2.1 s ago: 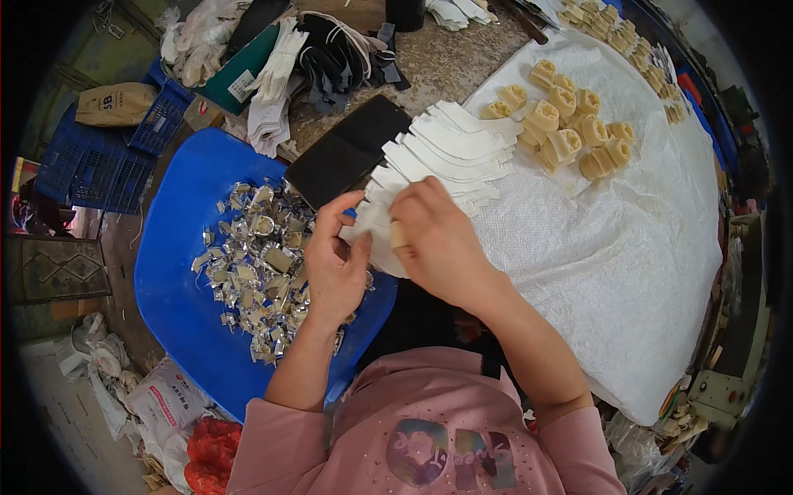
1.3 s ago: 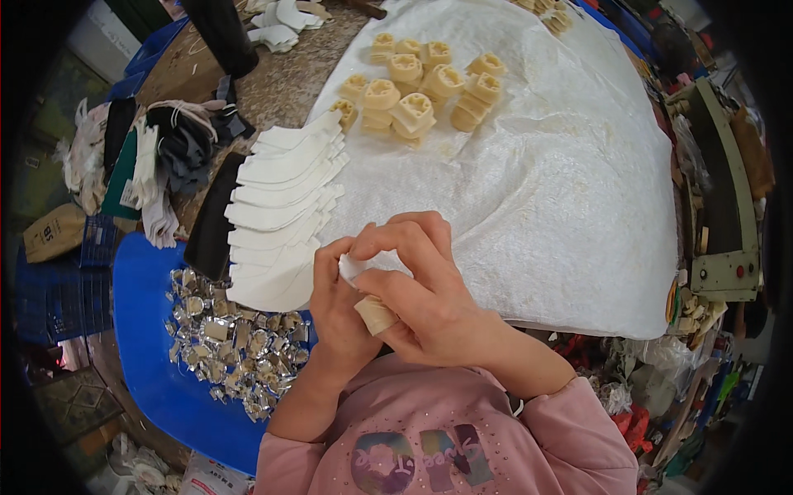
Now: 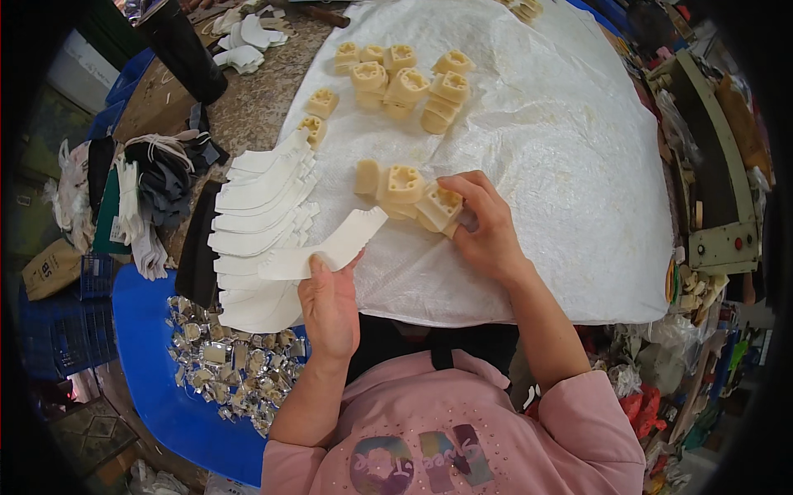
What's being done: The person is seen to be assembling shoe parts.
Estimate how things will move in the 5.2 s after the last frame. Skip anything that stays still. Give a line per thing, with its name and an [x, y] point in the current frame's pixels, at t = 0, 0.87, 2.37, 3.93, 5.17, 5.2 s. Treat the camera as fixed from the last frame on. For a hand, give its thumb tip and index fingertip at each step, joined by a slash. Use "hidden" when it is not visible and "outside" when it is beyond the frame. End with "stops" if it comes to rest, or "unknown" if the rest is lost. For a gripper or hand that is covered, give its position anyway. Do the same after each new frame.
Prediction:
white and silver foil strip: [327, 252] [261, 232] [299, 236] [366, 132] [352, 128] [346, 123]
left hand: [311, 261]/[337, 226] [248, 242]/[278, 202] [294, 236]/[303, 213] [355, 124]/[370, 155] [362, 130]/[391, 141] [349, 122]/[383, 130]
right hand: [461, 224]/[440, 183] [347, 141]/[309, 111] [366, 101]/[345, 67] [466, 240]/[443, 206] [465, 228]/[471, 199] [463, 241]/[466, 210]

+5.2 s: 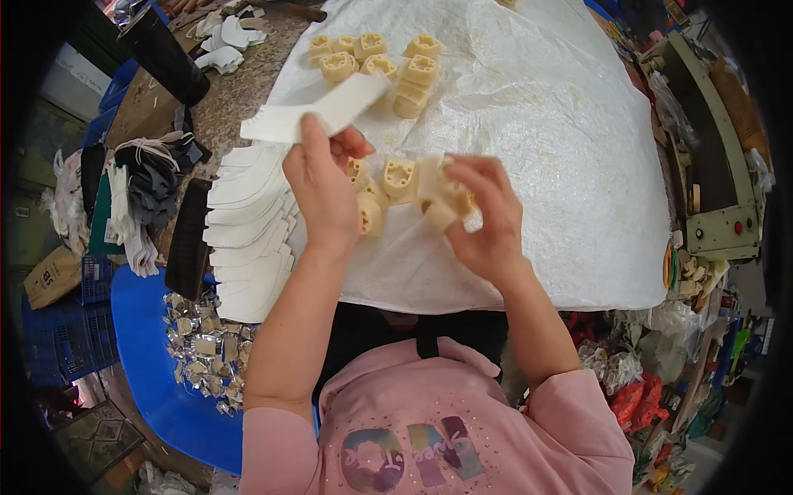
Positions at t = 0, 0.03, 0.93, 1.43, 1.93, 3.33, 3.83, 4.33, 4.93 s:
white and silver foil strip: [320, 116] [314, 113] [335, 249] [334, 280] [338, 291] [385, 296] [388, 299] [410, 275] [398, 291]
beige plastic shoe heel: [451, 193] [440, 198] [471, 193] [390, 296] [386, 300] [396, 297] [397, 303] [381, 304] [400, 294]
left hand: [328, 118]/[361, 127] [316, 111]/[353, 117] [321, 245]/[341, 224] [342, 282]/[373, 252] [340, 296]/[369, 260] [379, 298]/[375, 283] [403, 310]/[389, 306] [382, 312]/[373, 314] [390, 305]/[394, 298]
right hand: [441, 212]/[444, 181] [440, 225]/[439, 193] [476, 211]/[482, 184] [398, 291]/[401, 283] [394, 296]/[390, 287] [406, 309]/[396, 296] [411, 314]/[408, 306] [413, 299]/[406, 275] [422, 294]/[399, 284]

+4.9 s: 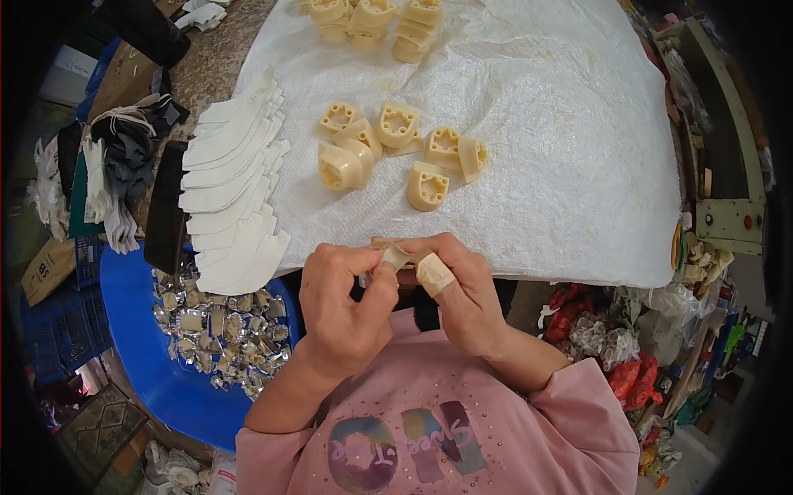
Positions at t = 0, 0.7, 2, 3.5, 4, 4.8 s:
white and silver foil strip: [394, 256] [398, 271] [375, 257] [356, 249] [406, 270] [396, 298]
beige plastic shoe heel: [396, 260] [395, 263] [399, 248] [373, 251] [384, 262] [383, 281]
left hand: [384, 273]/[388, 266] [381, 275]/[378, 275] [348, 288]/[359, 233] [339, 236]/[349, 185] [407, 281]/[377, 224] [399, 285]/[365, 265]
right hand: [422, 260]/[395, 249] [395, 252]/[379, 222] [402, 266]/[405, 204] [391, 252]/[366, 211] [411, 262]/[397, 237] [403, 253]/[383, 254]

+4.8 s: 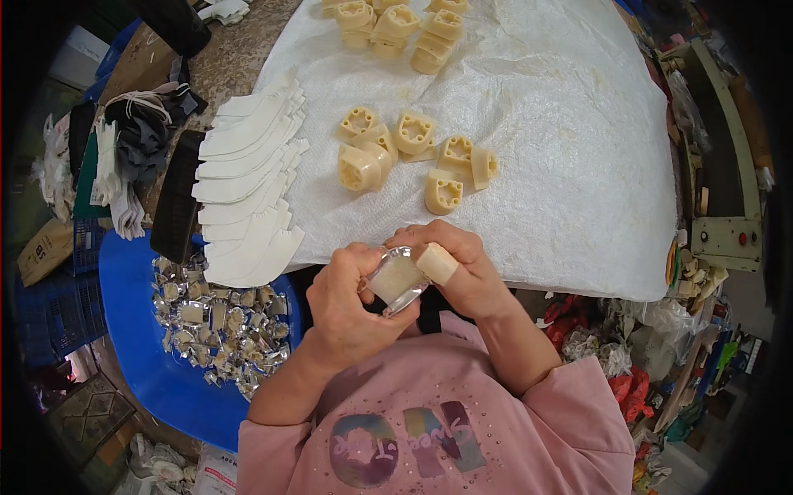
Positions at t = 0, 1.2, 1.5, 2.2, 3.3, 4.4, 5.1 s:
white and silver foil strip: hidden [251, 269] [240, 272] [234, 267] [250, 222] [414, 158] [425, 203]
beige plastic shoe heel: [396, 278] [160, 259] [134, 255] [134, 255] [134, 255] [171, 264] hidden
left hand: [407, 285]/[377, 264] [166, 320]/[131, 319] [256, 274]/[216, 255] [257, 278]/[207, 250] [251, 276]/[206, 252] [181, 268]/[172, 246] [142, 309]/[131, 295]
right hand: [415, 253]/[395, 254] [305, 267]/[281, 252] [282, 263]/[258, 248] [276, 284]/[273, 270] [266, 222]/[270, 217] [449, 172]/[444, 153] [448, 234]/[441, 217]

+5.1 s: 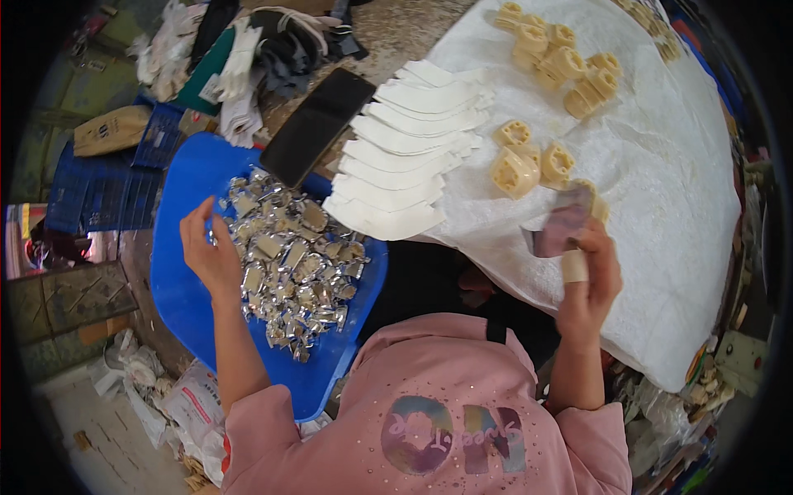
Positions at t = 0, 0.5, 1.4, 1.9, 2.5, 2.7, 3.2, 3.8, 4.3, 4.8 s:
white and silver foil strip: [561, 225] [477, 229] [500, 231] [513, 241] [499, 255] [516, 245] [512, 254] [517, 269] [511, 285] [545, 249]
beige plastic shoe heel: [562, 223] [562, 223] [580, 254] [549, 282] [539, 270] [542, 261] [531, 253] [530, 268] [521, 290] [526, 265]
left hand: [215, 218]/[208, 199] [476, 235]/[500, 221] [474, 216]/[501, 211] [500, 242]/[533, 229] [507, 258]/[520, 235] [507, 253]/[524, 223] [500, 258]/[511, 237] [508, 273]/[513, 252] [520, 283]/[516, 279] [496, 272]/[514, 275]
right hand: [567, 258]/[568, 241] [494, 278]/[504, 252] [576, 270]/[591, 242] [531, 279]/[568, 273] [531, 270]/[552, 259] [533, 270]/[554, 261] [523, 280]/[533, 283] [526, 284]/[531, 270] [522, 301]/[522, 291] [542, 282]/[538, 265]

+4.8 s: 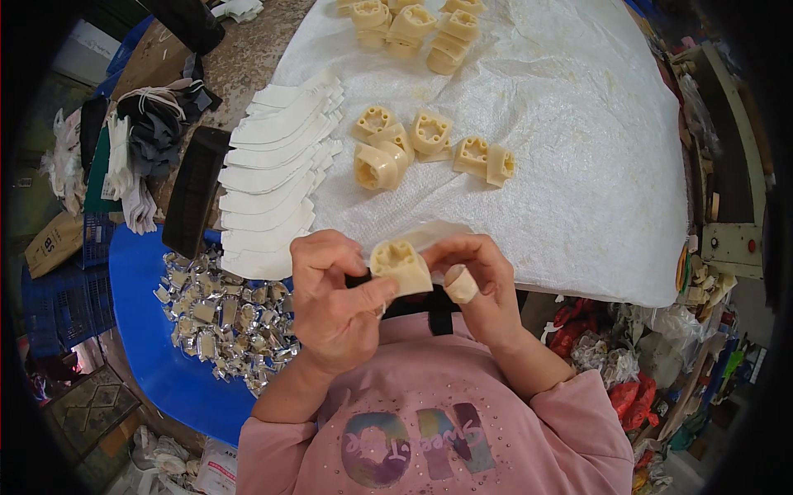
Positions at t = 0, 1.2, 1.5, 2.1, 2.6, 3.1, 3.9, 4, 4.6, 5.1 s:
white and silver foil strip: [428, 236] [435, 289] [407, 255] [421, 267] [407, 264] [407, 268] [392, 258] [391, 258] [409, 287] [422, 295]
beige plastic shoe heel: [400, 266] [432, 270] [423, 267] [430, 276] [425, 260] [420, 285] [404, 266] [406, 262] [415, 260] [421, 274]
left hand: [386, 278]/[392, 281] [417, 286]/[411, 294] [406, 264]/[402, 255] [424, 274]/[412, 263] [397, 287]/[386, 220] [384, 272]/[392, 203] [399, 269]/[385, 209] [363, 254]/[382, 198] [430, 282]/[405, 226] [423, 284]/[410, 241]
right hand: [444, 269]/[437, 251] [426, 289]/[415, 239] [437, 267]/[422, 243] [428, 272]/[434, 263] [427, 278]/[428, 218] [418, 266]/[398, 250] [415, 275]/[396, 234] [419, 264]/[395, 225] [435, 246]/[423, 240] [433, 234]/[422, 242]

